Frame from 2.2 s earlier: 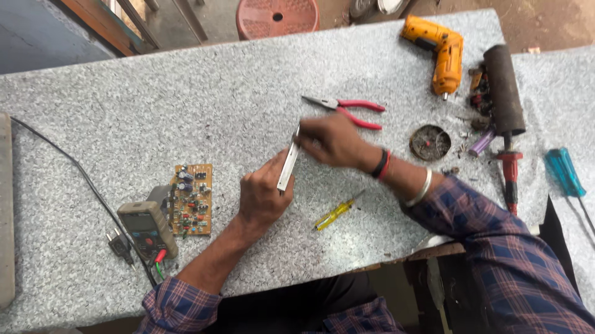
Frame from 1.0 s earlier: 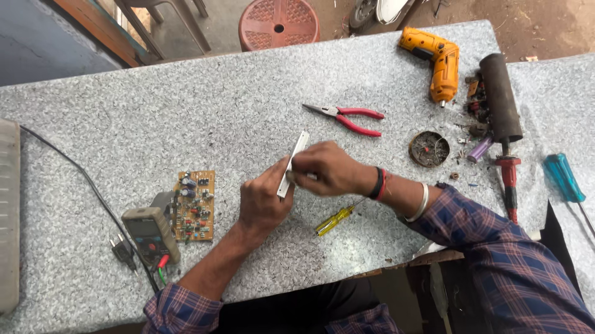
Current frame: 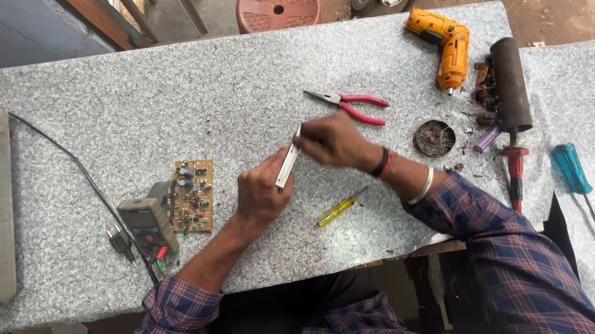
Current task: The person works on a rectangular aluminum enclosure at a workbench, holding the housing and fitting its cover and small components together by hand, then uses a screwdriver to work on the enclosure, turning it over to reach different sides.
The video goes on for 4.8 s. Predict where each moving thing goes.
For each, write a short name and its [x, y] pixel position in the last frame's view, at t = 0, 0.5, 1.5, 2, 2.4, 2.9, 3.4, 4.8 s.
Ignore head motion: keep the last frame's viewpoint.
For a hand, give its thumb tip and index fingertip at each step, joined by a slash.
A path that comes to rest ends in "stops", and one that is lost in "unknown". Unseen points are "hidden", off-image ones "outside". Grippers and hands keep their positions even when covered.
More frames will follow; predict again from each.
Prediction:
rectangular aluminum housing: [290, 160] [293, 154] [295, 154] [294, 154] [288, 144] [294, 146] [295, 144] [293, 150]
left hand: [289, 168]/[287, 143] [290, 167]/[287, 142] [294, 166]/[289, 141] [289, 166]/[288, 141] [285, 159]/[284, 134] [287, 162]/[280, 162] [284, 163]/[280, 168] [286, 164]/[278, 171]
right hand: [295, 147]/[311, 150] [292, 158]/[310, 161] [291, 177]/[304, 174] [293, 167]/[306, 165] [293, 156]/[289, 146] [293, 157]/[291, 153] [290, 175]/[289, 167] [293, 167]/[293, 160]

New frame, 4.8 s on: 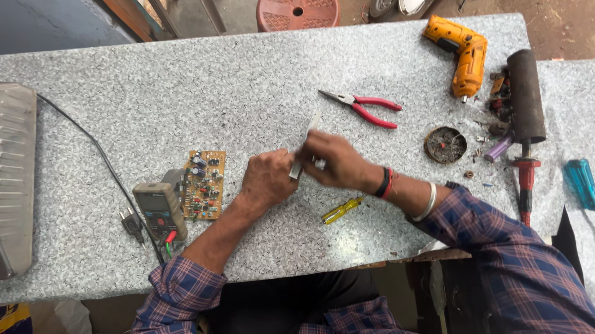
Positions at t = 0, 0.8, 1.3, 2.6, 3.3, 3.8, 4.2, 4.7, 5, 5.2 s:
rectangular aluminum housing: [303, 148] [301, 144] [297, 144] [305, 189] [309, 179] [310, 179] [311, 179] [309, 179] [300, 193] [300, 177]
left hand: [295, 163]/[287, 169] [295, 144]/[290, 157] [284, 140]/[280, 132] [296, 154]/[291, 127] [294, 139]/[293, 136] [295, 138]/[294, 134] [296, 139]/[295, 135] [296, 143]/[295, 130] [299, 151]/[302, 133] [298, 153]/[294, 134]
right hand: [302, 164]/[303, 158] [315, 122]/[318, 116] [311, 132]/[311, 123] [301, 179]/[301, 172] [312, 154]/[306, 147] [310, 161]/[305, 154] [311, 163]/[307, 160] [309, 172]/[304, 171] [303, 178]/[301, 177] [307, 155]/[303, 154]

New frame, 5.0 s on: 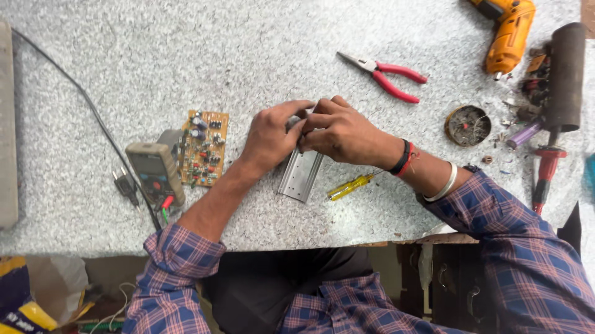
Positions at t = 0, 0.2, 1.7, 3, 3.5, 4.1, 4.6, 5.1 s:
rectangular aluminum housing: [303, 165] [305, 149] [304, 133] [312, 110] [300, 114] [296, 135] [296, 137] [299, 144]
left hand: [306, 121]/[311, 100] [305, 122]/[302, 102] [295, 125]/[302, 111] [302, 131]/[313, 105] [302, 136]/[290, 92] [312, 144]/[292, 85] [314, 150]/[297, 94] [305, 134]/[296, 102]
right hand: [308, 150]/[306, 149] [315, 126]/[310, 123] [312, 125]/[309, 123] [326, 91]/[324, 85] [317, 116]/[313, 112] [311, 128]/[309, 116] [313, 128]/[308, 115] [314, 124]/[310, 111]

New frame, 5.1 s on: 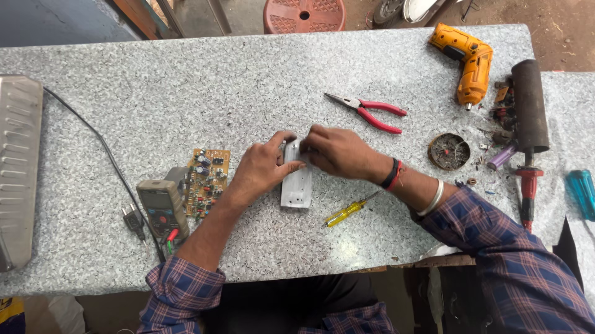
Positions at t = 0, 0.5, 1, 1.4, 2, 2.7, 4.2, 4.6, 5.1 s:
rectangular aluminum housing: [297, 175] [302, 180] [303, 185] stops
left hand: [302, 165]/[292, 137] [288, 150]/[293, 145] [288, 149]/[291, 155] [288, 149]/[291, 154] [287, 149]/[290, 154] [290, 148]/[292, 153] [295, 155]/[289, 157] stops
right hand: [310, 156]/[305, 145] [308, 160]/[304, 150] [304, 163]/[305, 153] [305, 168]/[306, 159] [305, 168]/[308, 157] [306, 172]/[307, 161] [304, 175]/[305, 162] [305, 166]/[307, 157] [305, 167]/[306, 156]

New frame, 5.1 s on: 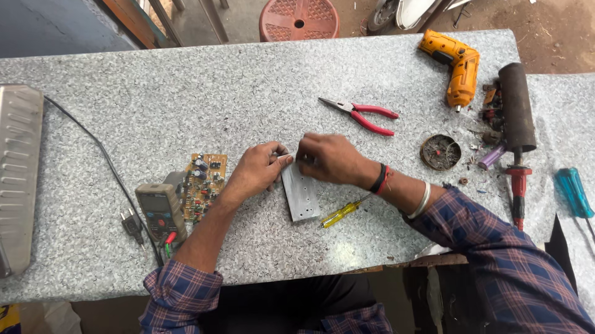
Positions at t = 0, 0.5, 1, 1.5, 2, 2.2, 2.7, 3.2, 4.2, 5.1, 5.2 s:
rectangular aluminum housing: [300, 188] [300, 189] [299, 190] [300, 189] [300, 190] [300, 189] [301, 189] [301, 189] [302, 186] [305, 155] [309, 153]
left hand: [292, 159]/[287, 161] [291, 159]/[285, 161] [291, 160]/[285, 161] [291, 161]/[286, 162] [290, 161]/[285, 162] [291, 160]/[286, 161] [293, 161]/[287, 161] [293, 166]/[292, 157] [297, 168]/[293, 144] [292, 174]/[310, 136] [307, 170]/[315, 130]
right hand: [302, 170]/[302, 159] [302, 177]/[302, 167] [301, 176]/[301, 166] [301, 175]/[302, 163] [301, 177]/[300, 164] [301, 174]/[302, 164] [303, 170]/[303, 160] [306, 177]/[302, 165] [302, 167]/[305, 158] [326, 156]/[326, 149] [329, 154]/[327, 148]

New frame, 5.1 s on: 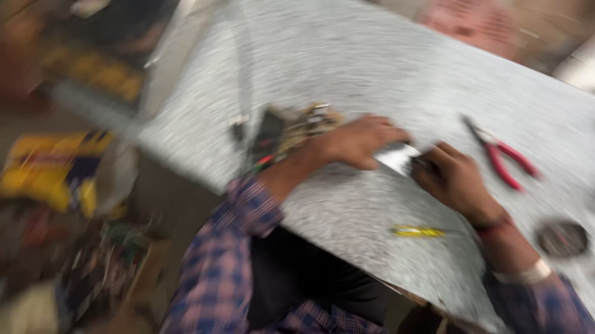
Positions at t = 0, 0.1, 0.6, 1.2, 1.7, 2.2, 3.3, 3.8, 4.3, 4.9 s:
rectangular aluminum housing: [397, 159] [403, 159] [400, 152] [373, 158] [368, 158] [368, 158] [366, 159] [372, 165] [402, 138] [414, 131]
left hand: [376, 168]/[415, 144] [392, 173]/[425, 141] [423, 146]/[415, 127] [397, 147]/[388, 136] [391, 146]/[382, 136] [391, 147]/[383, 137] [390, 149]/[383, 139] [379, 149]/[398, 131] [381, 177]/[398, 115] [384, 158]/[408, 102]
right hand: [416, 171]/[420, 164] [421, 171]/[422, 164] [403, 184]/[404, 177] [378, 180]/[383, 172] [379, 175]/[385, 170] [377, 179]/[381, 172] [376, 175]/[382, 169] [376, 181]/[379, 171] [398, 151]/[404, 138] [412, 144]/[417, 138]

